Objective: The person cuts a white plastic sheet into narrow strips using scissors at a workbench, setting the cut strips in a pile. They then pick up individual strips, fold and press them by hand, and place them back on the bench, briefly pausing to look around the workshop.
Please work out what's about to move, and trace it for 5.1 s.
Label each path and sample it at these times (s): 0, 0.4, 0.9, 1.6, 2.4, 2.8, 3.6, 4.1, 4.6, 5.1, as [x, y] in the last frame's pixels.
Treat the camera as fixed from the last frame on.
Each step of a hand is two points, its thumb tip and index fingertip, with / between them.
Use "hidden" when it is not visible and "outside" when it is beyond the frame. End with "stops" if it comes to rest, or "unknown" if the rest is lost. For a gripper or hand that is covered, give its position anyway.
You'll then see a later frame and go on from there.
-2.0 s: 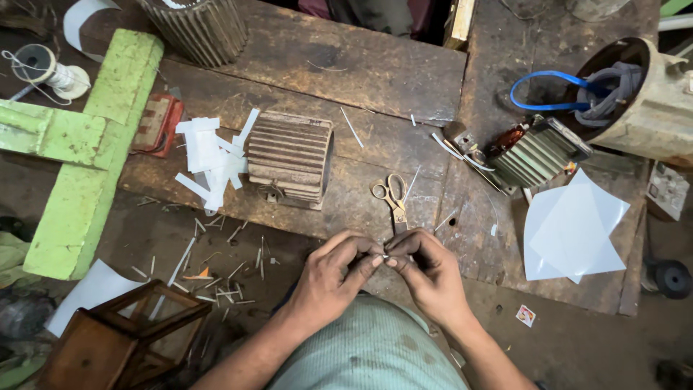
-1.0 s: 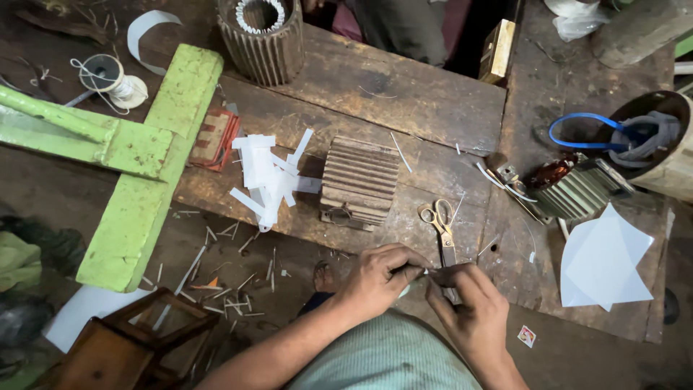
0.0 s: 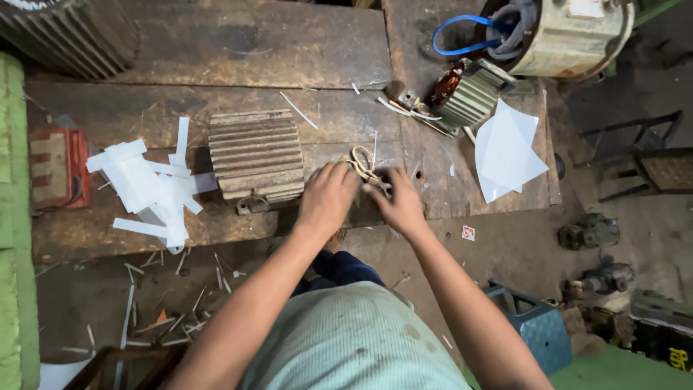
gold-handled scissors: [374, 180] [363, 191] [364, 200] [390, 205] [360, 192] [359, 203] [380, 167] stops
white plastic strip: [357, 204] [327, 186] [330, 188] [365, 206] [327, 184] [330, 186] [357, 176] [307, 151] stops
left hand: [353, 189]/[353, 183] [341, 221]/[345, 198] [339, 226]/[346, 199] [365, 238]/[371, 226] [342, 217]/[347, 196] [342, 220]/[347, 204] [348, 173]/[342, 159] [267, 217]/[249, 207] [258, 234]/[242, 230] [252, 243]/[235, 237]
right hand: [367, 188]/[376, 175] [361, 198]/[369, 183] [365, 208]/[367, 189] [367, 205]/[368, 204] [360, 196]/[366, 188] [367, 199]/[364, 188] [357, 189]/[358, 163] [304, 159]/[301, 144] [297, 157]/[297, 141] [309, 159]/[307, 143]

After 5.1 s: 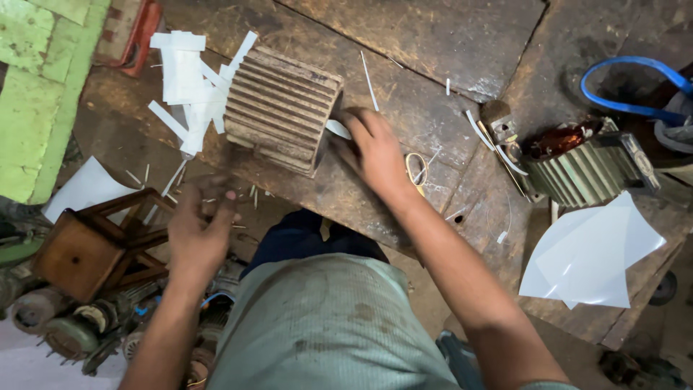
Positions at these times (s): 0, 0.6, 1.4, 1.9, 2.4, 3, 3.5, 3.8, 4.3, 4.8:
brown finned motor housing: [283, 110] [293, 112] [325, 125] [335, 131] [315, 125] [281, 99] [275, 89] stops
white plastic strip: hidden hidden hidden hidden hidden hidden [233, 189] [267, 232] [313, 260] [329, 280]
left hand: [231, 195]/[221, 180] [214, 164]/[208, 151] [254, 114]/[253, 97] [263, 113]/[274, 100] [187, 107]/[167, 107] [141, 77]/[135, 83] [227, 194]/[228, 172] [281, 212]/[287, 202] [324, 242]/[326, 236] [339, 252]/[337, 238]
right hand: [338, 142]/[343, 125] [338, 140]/[340, 126] [382, 173]/[386, 162] [380, 168]/[386, 161] [348, 166]/[357, 155] [213, 129]/[217, 77] [250, 175]/[251, 157] [291, 236]/[292, 224] [331, 252]/[345, 248] [350, 255]/[354, 248]

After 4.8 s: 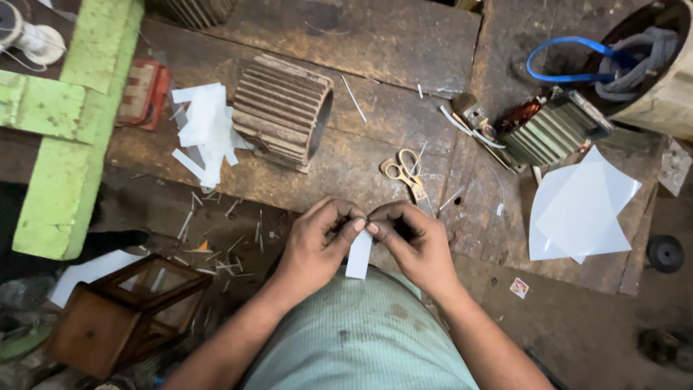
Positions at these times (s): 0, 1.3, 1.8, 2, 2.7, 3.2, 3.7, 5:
gold-handled scissors: [415, 186] [415, 186] [415, 186] [415, 186] [415, 186] [400, 188] [386, 191] [398, 186]
white plastic strip: [360, 252] [371, 224] [358, 246] [360, 252] [363, 241] [351, 173] [353, 174] [339, 171]
left hand: [363, 223]/[359, 214] [363, 215]/[362, 206] [362, 223]/[367, 213] [370, 233]/[372, 223] [375, 220]/[372, 210] [354, 210]/[363, 189] [357, 213]/[367, 189] [369, 189]/[369, 184]
right hand: [373, 229]/[375, 222] [387, 227]/[388, 217] [381, 241]/[388, 230] [384, 236]/[392, 232] [386, 226]/[392, 225] [396, 192]/[405, 182] [380, 195]/[383, 183] [392, 187]/[407, 181]

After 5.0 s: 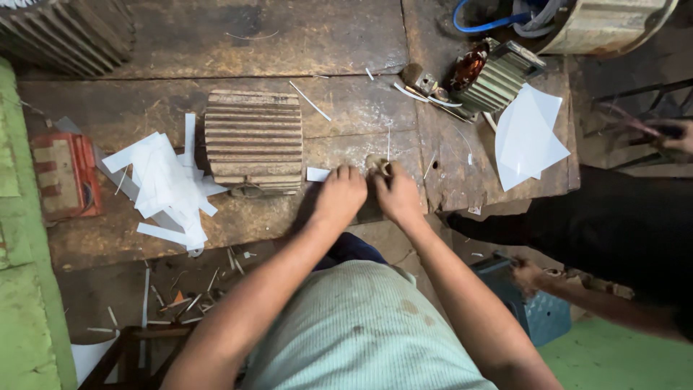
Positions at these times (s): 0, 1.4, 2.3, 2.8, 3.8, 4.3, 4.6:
gold-handled scissors: [381, 169] [392, 160] stops
brown finned motor housing: [253, 142] [253, 142] [253, 142] [253, 142] [278, 135] [272, 131] [282, 134]
white plastic strip: [319, 174] [354, 180] [325, 149] [310, 132] hidden hidden hidden
left hand: [355, 182]/[353, 176] [345, 179]/[338, 171] [278, 238]/[270, 229] [275, 244]/[265, 235] [201, 198]/[195, 189] [213, 139]/[209, 129] [233, 137]/[228, 124]
right hand: [375, 172]/[385, 161] [356, 195]/[355, 167] [300, 137]/[297, 127] [311, 142]/[310, 121] [326, 147]/[319, 120] [350, 156]/[349, 148] [353, 170]/[351, 160]

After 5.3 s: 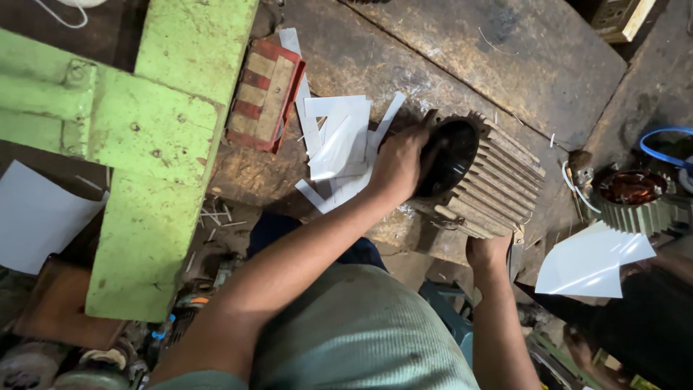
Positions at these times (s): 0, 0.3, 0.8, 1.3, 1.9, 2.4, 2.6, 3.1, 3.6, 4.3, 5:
white plastic strip: hidden hidden hidden [516, 268] [525, 321] [527, 318] [526, 319] [538, 309] [511, 297] [502, 298] [501, 261]
left hand: [422, 145]/[430, 134] [399, 139]/[399, 126] [376, 123]/[366, 114] [503, 269]/[503, 255] [532, 298]/[532, 289] [537, 302]/[534, 292] [541, 306]/[532, 288] [544, 320]/[541, 307] [514, 305]/[527, 290] [513, 295]/[510, 284] [506, 258]/[516, 255]
right hand: [488, 205]/[489, 193] [483, 204]/[488, 192] [519, 225]/[525, 212] [524, 287]/[534, 275] [546, 318]/[557, 312] [546, 306]/[558, 304] [544, 298]/[552, 295] [531, 305]/[535, 301] [521, 295]/[526, 285] [512, 296]/[519, 290] [505, 268]/[509, 261]

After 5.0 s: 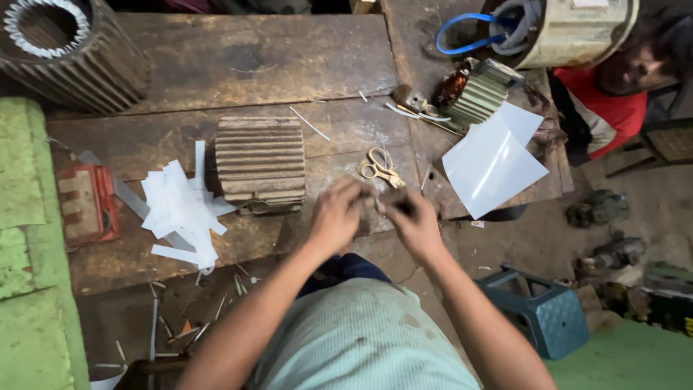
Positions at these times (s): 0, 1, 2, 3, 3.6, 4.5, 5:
gold-handled scissors: [390, 177] [370, 187] [400, 193] [366, 209] [366, 189] [397, 167] [397, 167]
white plastic strip: [368, 206] [337, 187] hidden [339, 191] [338, 188] [339, 201] [327, 158]
left hand: [364, 201]/[370, 192] [354, 217]/[356, 197] [365, 183]/[364, 174] [348, 224]/[352, 208] [351, 211]/[358, 194] [331, 198]/[331, 194] [224, 157]/[190, 155]
right hand: [380, 209]/[384, 202] [374, 189]/[371, 175] [379, 184]/[383, 179] [376, 207]/[374, 197] [368, 189]/[366, 175] [353, 214]/[341, 190] [326, 164]/[322, 151]

